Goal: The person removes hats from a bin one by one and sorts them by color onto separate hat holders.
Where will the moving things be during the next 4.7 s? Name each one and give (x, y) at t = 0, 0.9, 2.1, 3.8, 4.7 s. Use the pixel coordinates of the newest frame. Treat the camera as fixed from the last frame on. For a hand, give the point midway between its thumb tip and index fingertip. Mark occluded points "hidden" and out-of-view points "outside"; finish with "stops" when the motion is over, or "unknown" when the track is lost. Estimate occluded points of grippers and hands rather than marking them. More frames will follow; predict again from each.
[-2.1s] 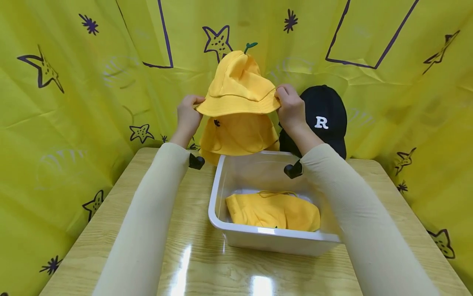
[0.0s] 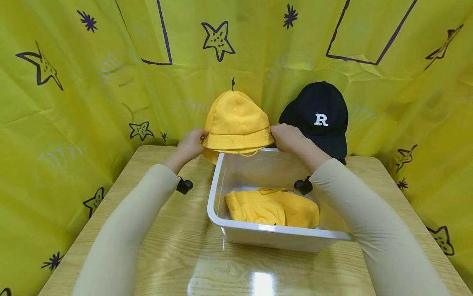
left hand: (209, 141) (220, 129) (283, 185) (244, 197) (250, 190)
right hand: (280, 138) (278, 135) (326, 189) (336, 205) (338, 204)

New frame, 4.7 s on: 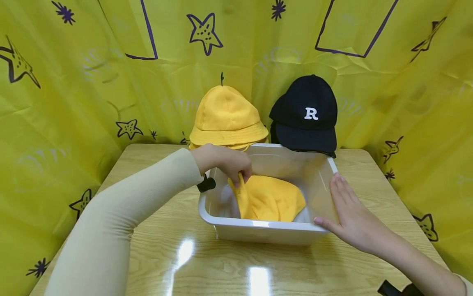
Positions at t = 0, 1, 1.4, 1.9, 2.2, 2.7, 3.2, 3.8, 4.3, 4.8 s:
yellow bucket hat with green sprout: (268, 198) (261, 191) (264, 189) (271, 181) (274, 180) (269, 170) (266, 161) (267, 134) (256, 132) (274, 139)
left hand: (241, 187) (236, 168) (232, 159) (229, 154) (227, 157) (236, 160) (233, 162) (232, 144) (243, 130) (272, 147)
right hand: (328, 198) (328, 198) (324, 197) (305, 189) (311, 180) (305, 163) (300, 136) (285, 159) (285, 156) (302, 152)

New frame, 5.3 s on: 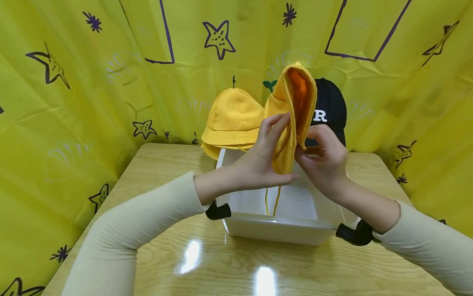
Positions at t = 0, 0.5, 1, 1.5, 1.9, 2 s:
yellow bucket hat with green sprout: (289, 115) (281, 109) (275, 108) (270, 103) (267, 84) (264, 73)
left hand: (298, 147) (249, 121) (210, 102) (205, 97) (201, 90) (196, 81)
right hand: (302, 140) (318, 133) (350, 113) (347, 97) (346, 89) (347, 81)

